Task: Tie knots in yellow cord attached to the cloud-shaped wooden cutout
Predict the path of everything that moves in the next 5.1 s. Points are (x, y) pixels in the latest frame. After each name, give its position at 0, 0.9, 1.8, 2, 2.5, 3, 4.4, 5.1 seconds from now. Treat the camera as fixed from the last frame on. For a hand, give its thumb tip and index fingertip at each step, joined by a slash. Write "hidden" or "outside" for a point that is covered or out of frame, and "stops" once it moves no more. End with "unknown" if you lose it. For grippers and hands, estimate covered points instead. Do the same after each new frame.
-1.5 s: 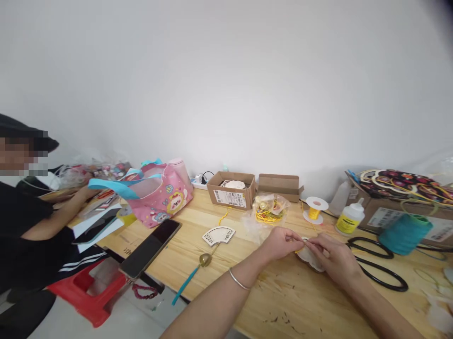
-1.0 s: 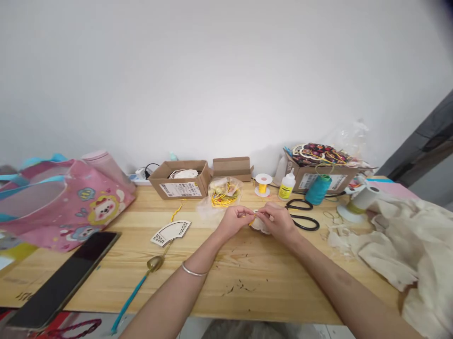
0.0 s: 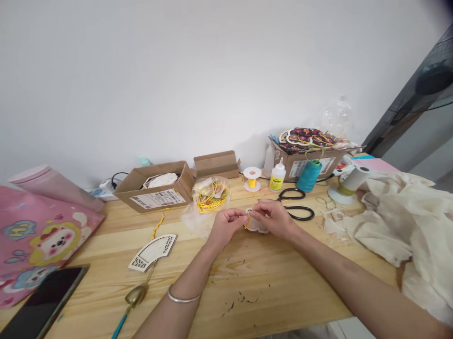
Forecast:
yellow cord: (248, 219) (246, 217) (249, 209) (249, 210) (244, 214) (244, 221) (248, 225) (248, 223)
left hand: (249, 217)/(248, 218) (247, 213)/(246, 215) (245, 213)/(247, 214) (244, 214)/(247, 216) (246, 216)/(251, 221) (244, 215)/(249, 218) (247, 219)/(249, 209) (247, 219)/(249, 209)
right hand: (251, 213)/(251, 217) (254, 209)/(257, 213) (260, 210)/(249, 210) (252, 215)/(244, 207) (248, 220)/(244, 214) (249, 219)/(250, 220) (249, 218)/(251, 221) (251, 222)/(253, 223)

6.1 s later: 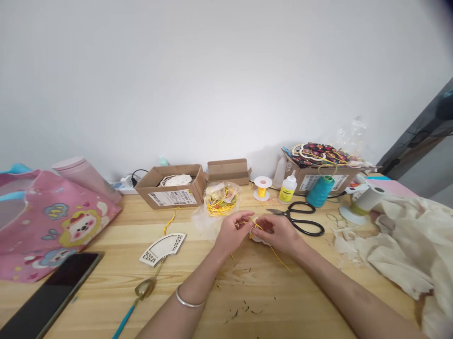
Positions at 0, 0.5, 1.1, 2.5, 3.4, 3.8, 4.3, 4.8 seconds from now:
cloud-shaped wooden cutout: (258, 235) (258, 231) (266, 237) (265, 231) (266, 233) stops
left hand: (252, 222)/(254, 213) (251, 221)/(252, 212) (257, 227)/(260, 223) (256, 223)/(254, 221) (260, 225)/(259, 225) (260, 227)/(260, 225) (255, 221)/(257, 223) (256, 221)/(256, 225)
right hand: (255, 230)/(256, 229) (254, 232)/(254, 233) (259, 230)/(257, 234) (268, 216)/(263, 211) (261, 220)/(257, 225) (261, 220)/(258, 222) stops

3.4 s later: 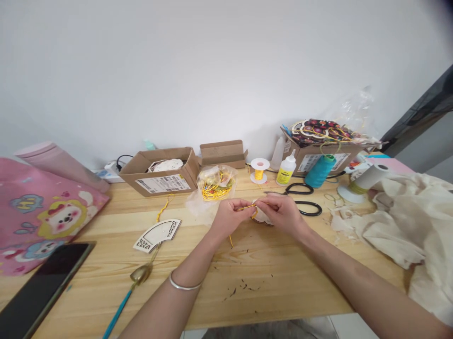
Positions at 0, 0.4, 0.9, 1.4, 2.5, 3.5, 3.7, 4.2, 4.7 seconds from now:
cloud-shaped wooden cutout: (263, 216) (264, 217) (263, 218) (263, 218) (266, 216) (259, 220) (265, 217) (263, 239) (266, 246)
right hand: (258, 204)/(253, 208) (258, 204)/(254, 205) (260, 202)/(255, 204) (261, 202)/(257, 207) (261, 200)/(258, 204) (253, 214)/(249, 217) (259, 211)/(260, 214) (258, 213)/(258, 217) (258, 222)/(263, 225)

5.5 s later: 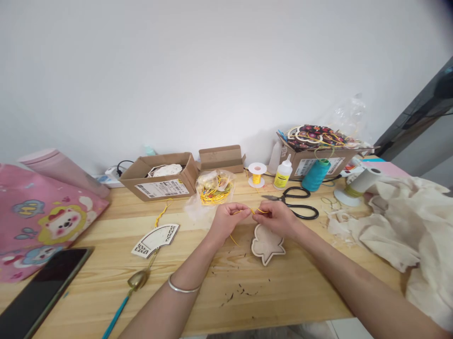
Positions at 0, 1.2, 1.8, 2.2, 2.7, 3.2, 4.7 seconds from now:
cloud-shaped wooden cutout: (268, 244) (262, 246) (261, 243) (261, 241) (258, 220) (260, 223) (268, 226)
yellow cord: (256, 212) (253, 211) (252, 211) (251, 209) (252, 203) (257, 208) (253, 205)
right hand: (256, 216)/(264, 222) (250, 214)/(254, 223) (258, 204)/(255, 208) (258, 201)/(255, 208) (261, 202)/(254, 209) (265, 199)/(256, 207) (260, 208)/(255, 208)

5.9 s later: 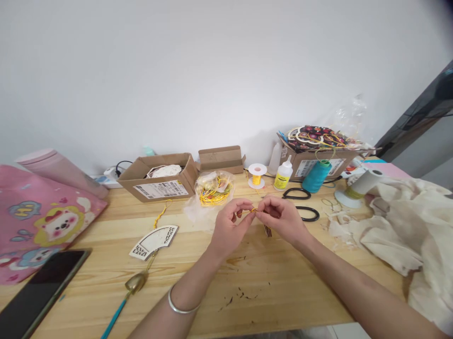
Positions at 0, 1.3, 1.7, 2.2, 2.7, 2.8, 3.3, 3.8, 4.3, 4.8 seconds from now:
cloud-shaped wooden cutout: (268, 229) (264, 222) (263, 224) (262, 223) (268, 227) (267, 228) (265, 229) (263, 230) (263, 231) (257, 232)
left hand: (254, 214)/(251, 204) (254, 215)/(254, 211) (252, 215)/(251, 212) (256, 221)/(255, 219) (254, 218)/(256, 218) (252, 215)/(256, 217) (251, 214)/(253, 219) (255, 217)/(253, 215) (255, 218)/(252, 217) (251, 217)/(249, 215)
right hand: (257, 213)/(260, 214) (286, 195)/(285, 204) (299, 182)/(292, 181) (257, 216)/(250, 212) (259, 209)/(258, 214) (259, 209)/(259, 213) (260, 213)/(260, 217) (260, 209)/(259, 213) (262, 209)/(264, 215) (279, 203)/(284, 184)

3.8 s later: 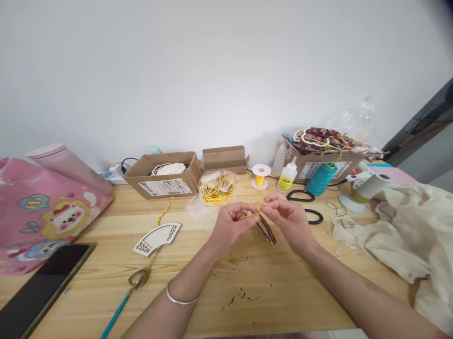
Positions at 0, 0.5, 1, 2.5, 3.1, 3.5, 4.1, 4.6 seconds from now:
cloud-shaped wooden cutout: (267, 231) (266, 232) (261, 232) (257, 234) (259, 243) stops
right hand: (264, 210)/(263, 214) (266, 210)/(268, 216) (284, 205)/(289, 185) (256, 218)/(263, 232) (256, 214)/(255, 222) (257, 212)/(255, 219) stops

